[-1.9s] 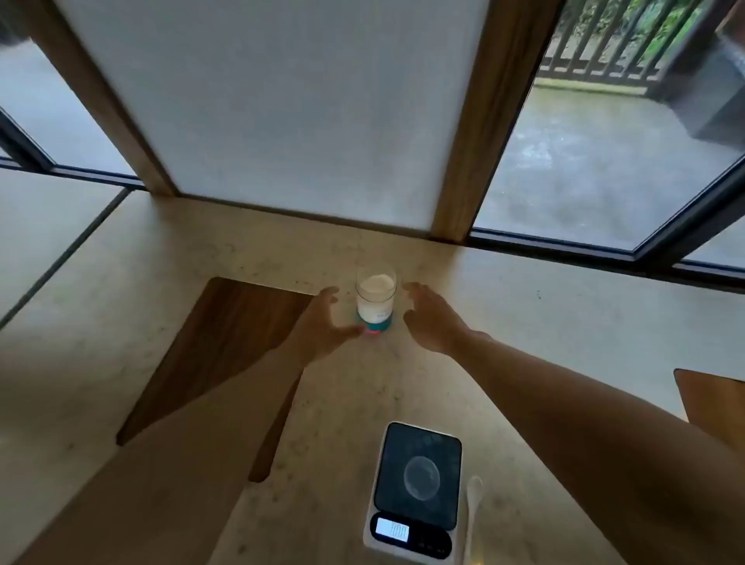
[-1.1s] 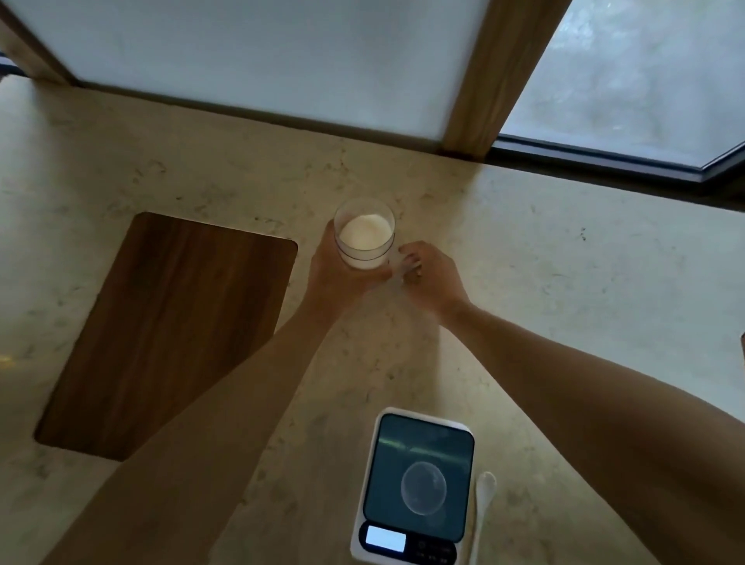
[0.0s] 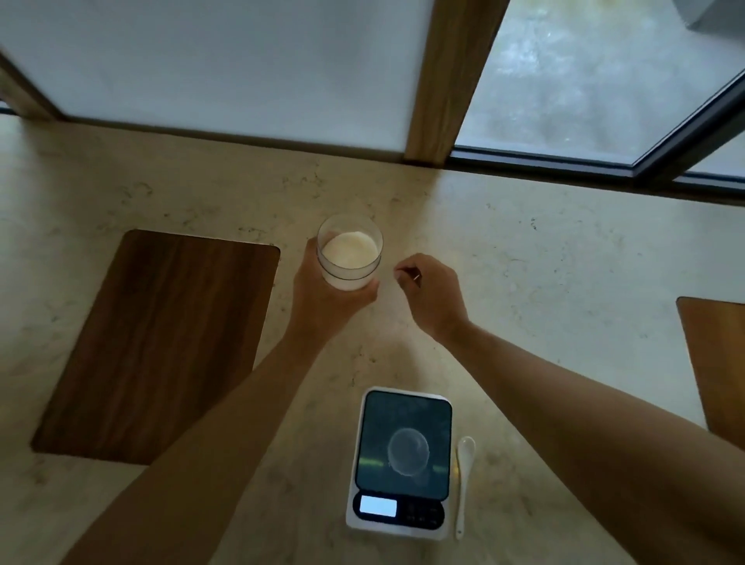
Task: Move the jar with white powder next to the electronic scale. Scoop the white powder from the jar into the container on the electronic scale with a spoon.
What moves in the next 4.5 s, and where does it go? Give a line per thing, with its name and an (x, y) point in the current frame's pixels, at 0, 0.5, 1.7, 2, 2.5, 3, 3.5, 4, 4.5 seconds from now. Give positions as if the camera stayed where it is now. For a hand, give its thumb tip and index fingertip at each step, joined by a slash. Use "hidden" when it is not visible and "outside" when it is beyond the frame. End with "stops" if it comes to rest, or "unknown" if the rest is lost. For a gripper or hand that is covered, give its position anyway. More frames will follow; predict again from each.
clear jar of white powder with teal base: (349, 253) (357, 350) (351, 462) (348, 481) (347, 482) (345, 479) (344, 491) (347, 505) (352, 502)
white plastic spoon: (463, 483) (463, 483) (463, 483) (462, 478) (471, 473) (440, 425) (385, 483) (386, 491) (390, 486)
left hand: (380, 284)/(337, 234) (388, 386)/(346, 320) (375, 501)/(342, 434) (372, 519)/(342, 453) (370, 522)/(341, 453) (372, 521)/(341, 447) (369, 525)/(341, 460) (371, 537)/(349, 472) (368, 528)/(352, 473)
right hand: (401, 271)/(396, 273) (428, 325)/(424, 327) (461, 488)/(478, 509) (453, 503)/(468, 507) (463, 492)/(472, 512) (465, 467)/(462, 472) (420, 511)/(420, 500) (414, 525)/(421, 498) (430, 520)/(426, 501)

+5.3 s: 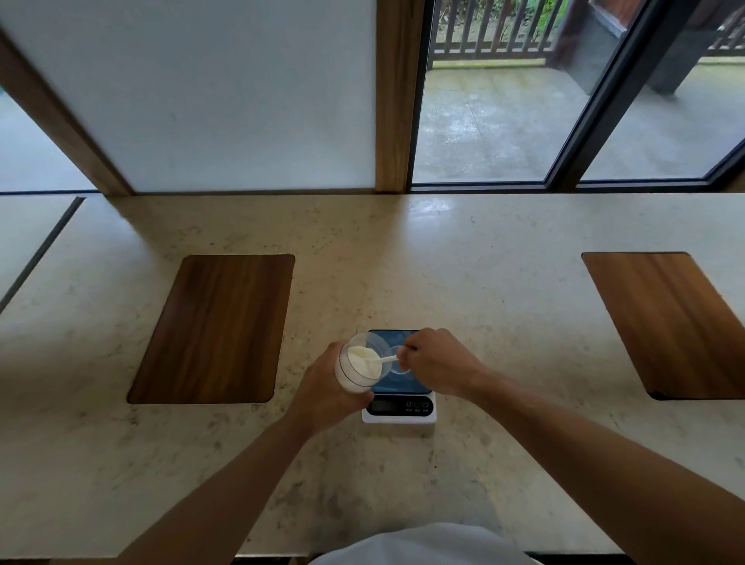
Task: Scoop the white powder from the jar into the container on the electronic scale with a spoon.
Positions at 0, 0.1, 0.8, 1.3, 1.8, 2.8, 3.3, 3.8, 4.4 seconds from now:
clear jar of white powder with teal base: (363, 363) (362, 363) (362, 360) (359, 362) (350, 367) (348, 375) stops
white plastic spoon: (389, 359) (388, 360) (392, 354) (396, 349) (410, 342) (425, 360) stops
left hand: (373, 393)/(362, 351) (373, 394)/(360, 350) (379, 392)/(357, 346) (377, 393)/(355, 347) (371, 396)/(349, 352) (365, 407)/(344, 360) stops
right hand: (400, 345)/(409, 372) (400, 343)/(403, 367) (412, 344)/(411, 368) (422, 338)/(420, 362) (440, 335)/(438, 358) (451, 357)/(446, 376) (446, 354)/(441, 371) stops

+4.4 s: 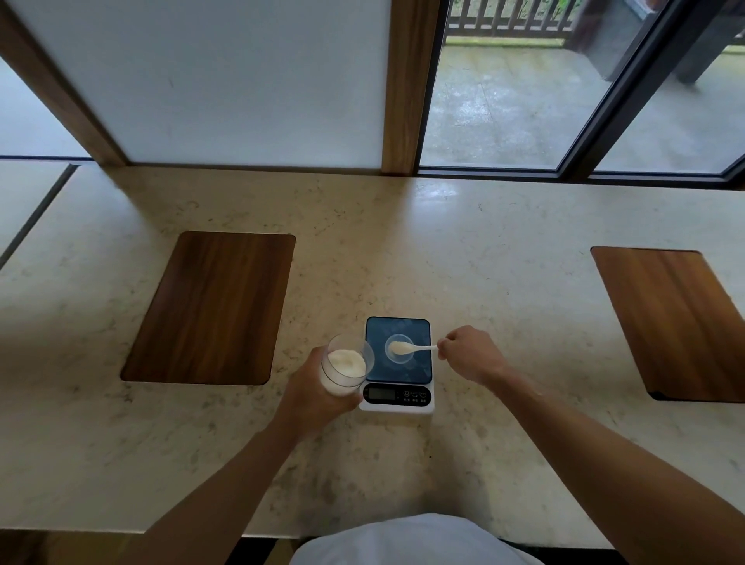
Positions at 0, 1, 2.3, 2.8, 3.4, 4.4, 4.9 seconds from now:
white plastic spoon: (421, 348) (415, 345) (382, 347) (373, 349) (381, 365) (386, 364) (391, 355)
left hand: (366, 398)/(343, 351) (369, 397)/(349, 349) (368, 390)/(346, 350) (369, 389)/(346, 347) (366, 399)/(357, 361) (368, 401)/(355, 357) (374, 394)/(355, 347)
right hand: (446, 343)/(441, 361) (428, 336)/(434, 350) (399, 336)/(404, 350) (386, 336)/(395, 354) (398, 346)/(408, 370) (401, 354)/(403, 374) (410, 344)/(408, 363)

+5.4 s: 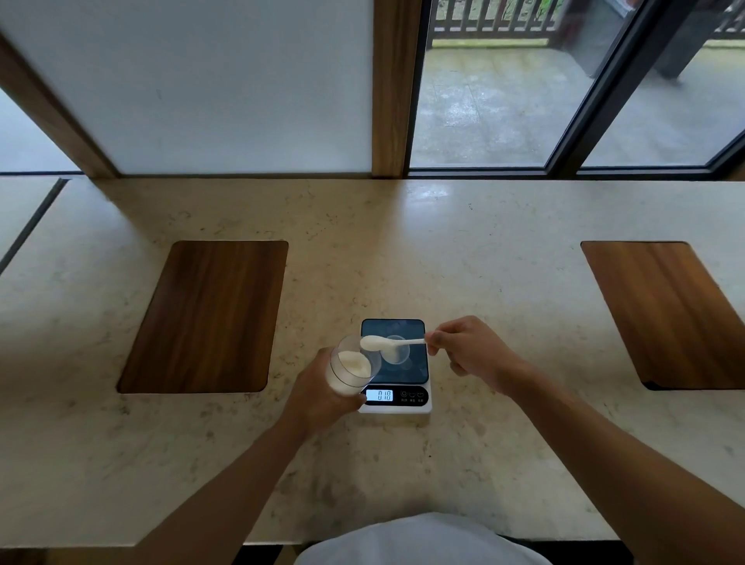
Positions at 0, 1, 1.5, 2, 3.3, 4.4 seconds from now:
white plastic spoon: (400, 343) (421, 351) (419, 352) (416, 351) (415, 348) (408, 344)
right hand: (427, 330)/(426, 353) (446, 344)/(444, 365) (442, 345)/(437, 366) (438, 344)/(433, 363) (434, 335)/(433, 357) (412, 330)/(425, 346)

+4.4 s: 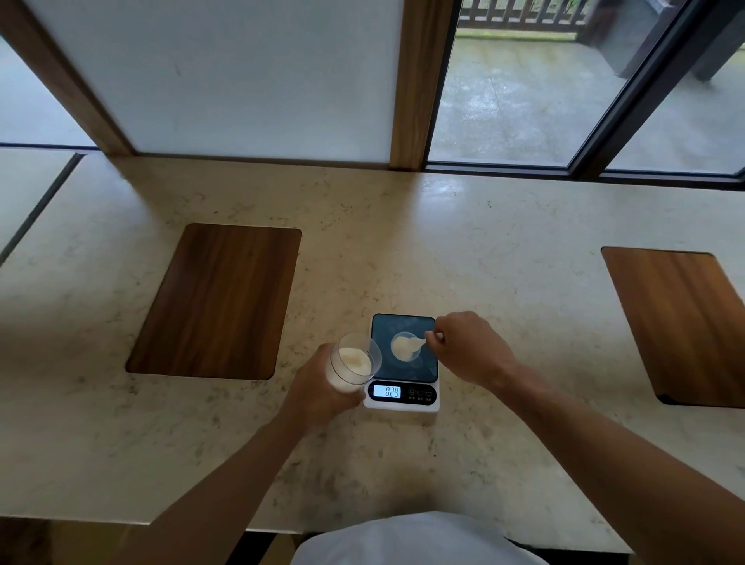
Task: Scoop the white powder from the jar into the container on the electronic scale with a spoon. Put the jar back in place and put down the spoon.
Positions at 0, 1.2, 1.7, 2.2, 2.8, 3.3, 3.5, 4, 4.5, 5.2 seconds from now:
clear jar of white powder with teal base: (354, 362) (356, 341) (339, 297) (340, 242) (338, 211) (335, 207) (335, 209) (328, 216) (330, 208) (333, 219)
white plastic spoon: (420, 343) (430, 303) (418, 271) (383, 244) (378, 220) (377, 216) (376, 217) (377, 220) (385, 224) (418, 278)
left hand: (367, 395)/(350, 350) (376, 372)/(351, 329) (361, 322)/(331, 288) (361, 257)/(333, 225) (360, 222)/(326, 196) (357, 217)/(327, 195) (357, 221)/(326, 198) (353, 224)/(330, 214) (351, 222)/(314, 192) (369, 265)/(336, 239)
right hand: (426, 329)/(438, 346) (448, 323)/(430, 329) (426, 292)/(411, 294) (391, 266)/(380, 260) (384, 236)/(377, 231) (384, 232)/(377, 227) (383, 232)/(376, 229) (383, 235)/(376, 232) (390, 239)/(384, 240) (421, 292)/(420, 293)

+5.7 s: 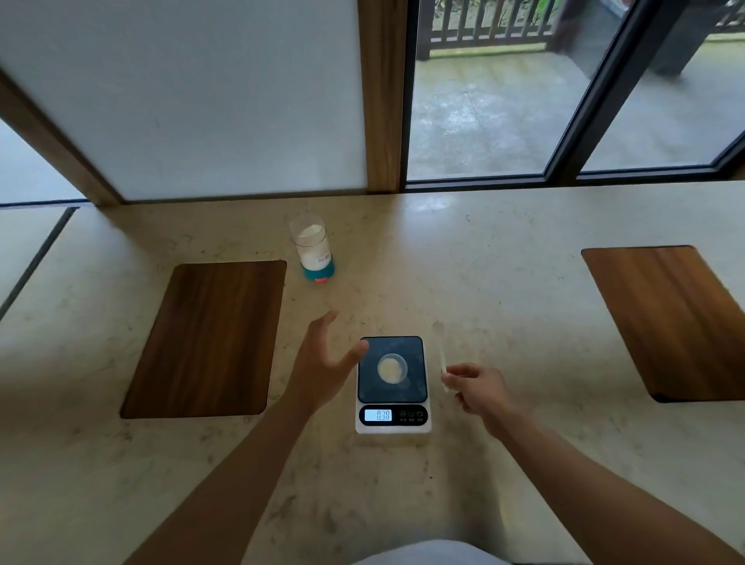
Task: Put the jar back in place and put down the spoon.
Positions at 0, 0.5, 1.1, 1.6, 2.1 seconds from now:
white plastic spoon: (442, 354) (445, 390) (447, 396) stops
left hand: (364, 339)/(337, 309) (366, 363)/(339, 332) (375, 374)/(348, 341) (377, 386)/(348, 349) (376, 391)/(348, 353)
right hand: (445, 377)/(446, 372) (446, 414)/(447, 414) (447, 417)/(449, 420) (443, 419)/(451, 433) (446, 422)/(456, 435)

